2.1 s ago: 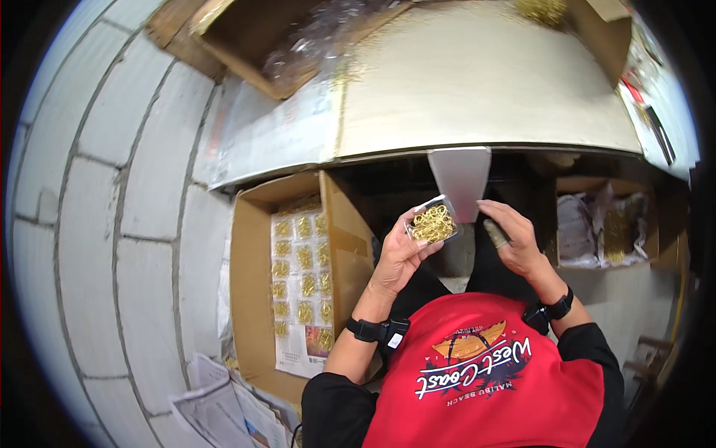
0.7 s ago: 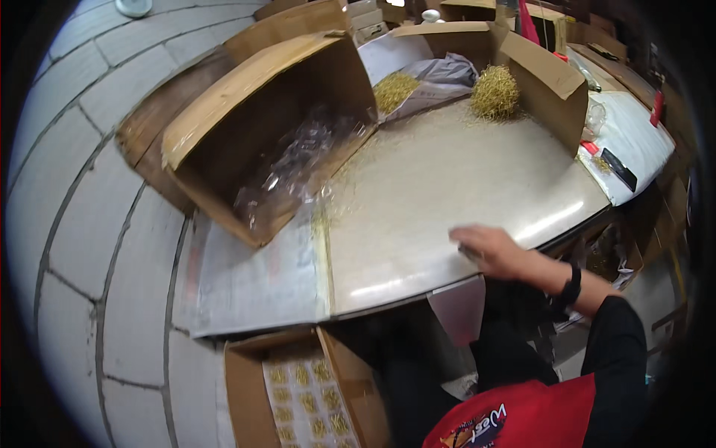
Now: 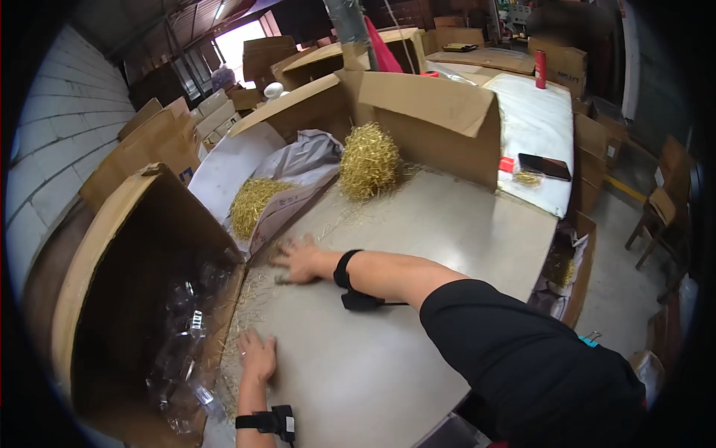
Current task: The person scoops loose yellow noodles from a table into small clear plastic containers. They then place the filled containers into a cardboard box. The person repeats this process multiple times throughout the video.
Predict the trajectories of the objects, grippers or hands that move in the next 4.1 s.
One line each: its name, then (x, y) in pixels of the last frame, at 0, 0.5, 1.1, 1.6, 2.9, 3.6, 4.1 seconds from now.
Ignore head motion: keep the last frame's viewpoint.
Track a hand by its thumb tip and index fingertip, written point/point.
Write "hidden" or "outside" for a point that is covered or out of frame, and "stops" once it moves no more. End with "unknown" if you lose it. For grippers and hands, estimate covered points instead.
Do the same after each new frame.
clear plastic container: hidden hidden (201, 385) (252, 444) outside outside (471, 447)
bunch of thin gold pieces: (272, 272) (314, 382) (351, 358) (390, 351) (390, 351) (385, 349) outside
left hand: (272, 339)/(248, 330) (318, 433)/(308, 424) (208, 385)/(191, 385) outside/(244, 442) outside outside (432, 447)/(447, 429)
right hand: (278, 281)/(273, 258) (361, 367)/(336, 351) (362, 361)/(335, 331) (324, 427)/(309, 405) outside (369, 334)/(360, 308) (413, 441)/(399, 424)

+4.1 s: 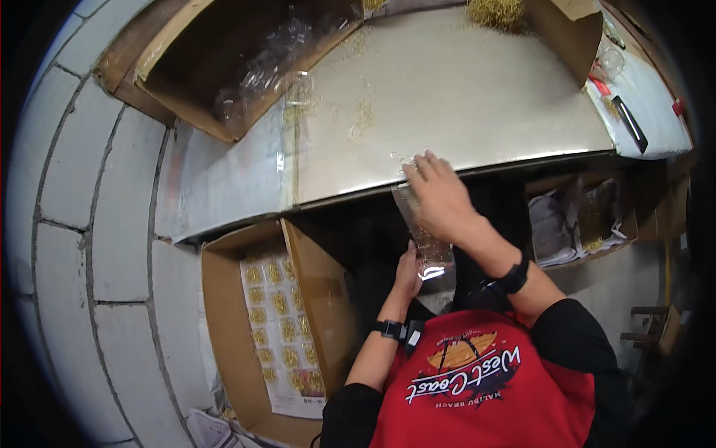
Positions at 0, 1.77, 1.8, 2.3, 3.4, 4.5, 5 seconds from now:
clear plastic container: (434, 272) (429, 264) (430, 264) (434, 274) (430, 272) (439, 269) (428, 257)
bunch of thin gold pieces: (425, 224) (428, 263) (429, 264) (433, 275) (426, 272) (436, 269) (425, 260)
left hand: (410, 242)/(430, 239) (412, 246)/(423, 247) (411, 244)/(424, 245) (420, 253)/(434, 256) (415, 249)/(423, 249) (420, 250)/(430, 245) (404, 253)/(418, 240)
right hand: (410, 191)/(411, 166) (398, 161)/(389, 141) (388, 175)/(376, 155) (476, 240)/(466, 228) (428, 248)/(426, 241) (458, 253)/(446, 242) (442, 278)/(444, 222)

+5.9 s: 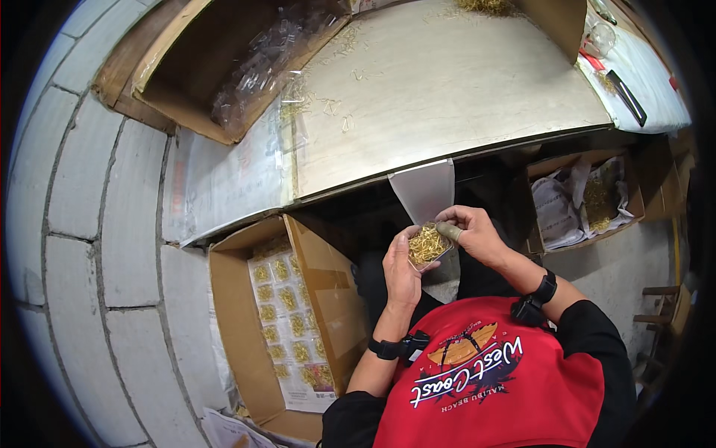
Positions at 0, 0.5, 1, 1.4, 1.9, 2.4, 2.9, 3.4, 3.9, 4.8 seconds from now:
clear plastic container: (427, 245) (404, 254) (360, 270) (265, 352) (356, 397) (337, 402) hidden hidden hidden hidden
clear plastic container: (292, 87) (292, 87) (292, 87) (292, 87) (292, 87) (292, 87) (292, 87) (292, 87) (275, 111) (333, 124)
bunch of thin gold pieces: (426, 245) (404, 255) (363, 268) (265, 352) (358, 397) hidden hidden hidden hidden hidden
bunch of thin gold pieces: hidden hidden hidden hidden hidden hidden (336, 69) (315, 98) (304, 109) (380, 110)
left hand: (401, 236)/(417, 227) (383, 237)/(400, 229) (328, 266)/(353, 253) (252, 361)/(254, 353) (346, 397)/(347, 395) (343, 391)/(344, 387) (271, 217)/(262, 209) (298, 155)/(284, 135) (291, 134)/(270, 135) (344, 133)/(329, 114)
right hand: (439, 227)/(437, 223) (421, 273)/(401, 240) (402, 266)/(376, 242) (445, 208)/(423, 193) (426, 218)/(398, 209) (418, 235)/(389, 226) (390, 30)/(393, 20) (332, 88)/(329, 72) (310, 118)/(303, 103) (372, 109)/(366, 93)

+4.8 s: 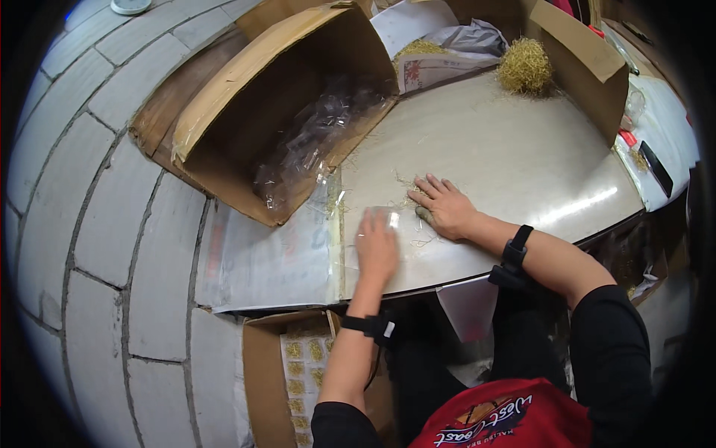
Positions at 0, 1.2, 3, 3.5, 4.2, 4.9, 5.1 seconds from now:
clear plastic container: (380, 222) (398, 289) (403, 351) (474, 343) (474, 344) (466, 351) (465, 358)
bunch of thin gold pieces: (427, 211) (463, 224) (464, 225) (458, 241) (473, 340) (467, 352) (465, 358)
left hand: (391, 232)/(376, 211) (392, 301)/(383, 286) (396, 352)/(394, 343) (467, 348)/(462, 325) (465, 356)/(471, 328) (463, 353)/(467, 334) (456, 360)/(466, 338)
right hand: (420, 210)/(413, 190) (401, 289)/(395, 288) (415, 221)/(418, 195) (453, 225)/(445, 199) (515, 313)/(500, 304) (477, 357)/(465, 346) (483, 345)/(468, 337)

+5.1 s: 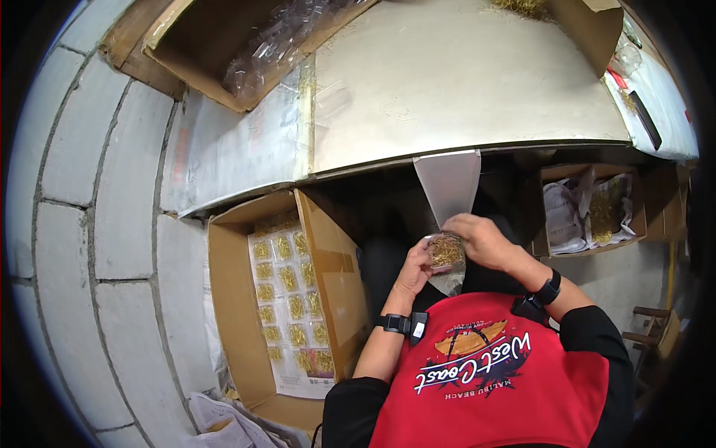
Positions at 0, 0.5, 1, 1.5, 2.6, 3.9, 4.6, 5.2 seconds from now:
clear plastic container: (444, 253) (419, 248) (421, 244) (416, 243) (422, 241) (440, 246) (416, 234) (388, 122)
bunch of thin gold pieces: (444, 253) (420, 250) (423, 245) (417, 245) (423, 241) (441, 248) (416, 236) (448, 79)
left hand: (433, 258)/(443, 236) (407, 238)/(416, 229) (405, 229)/(419, 221) (402, 228)/(412, 224) (401, 226)/(419, 221) (427, 233)/(435, 225) (398, 223)/(414, 212) (368, 109)/(372, 103)
right hand: (463, 240)/(447, 228) (449, 260)/(433, 238) (444, 248)/(431, 221) (443, 252)/(425, 229) (430, 244)/(417, 201) (434, 224)/(430, 219) (434, 259)/(423, 233) (460, 82)/(461, 86)

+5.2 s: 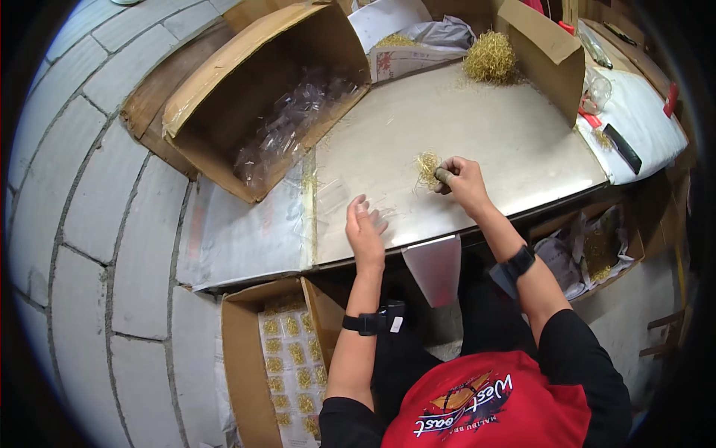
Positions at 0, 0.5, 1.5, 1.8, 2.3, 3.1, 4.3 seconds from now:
clear plastic container: (378, 216) (371, 220) hidden hidden (378, 209) (427, 180) hidden
bunch of thin gold pieces: (428, 170) (460, 154) (428, 147) (444, 144) (444, 127) (495, 169) hidden
left hand: (360, 208)/(364, 200) (356, 218)/(356, 213) (325, 209)/(328, 205) (353, 217)/(349, 210) (362, 214)/(360, 208) (376, 221)/(377, 217) unknown
right hand: (438, 172)/(440, 175) (477, 147)/(476, 137) (437, 142)/(435, 139) (457, 144)/(454, 138) (453, 118)/(453, 118) (513, 200)/(501, 193) unknown

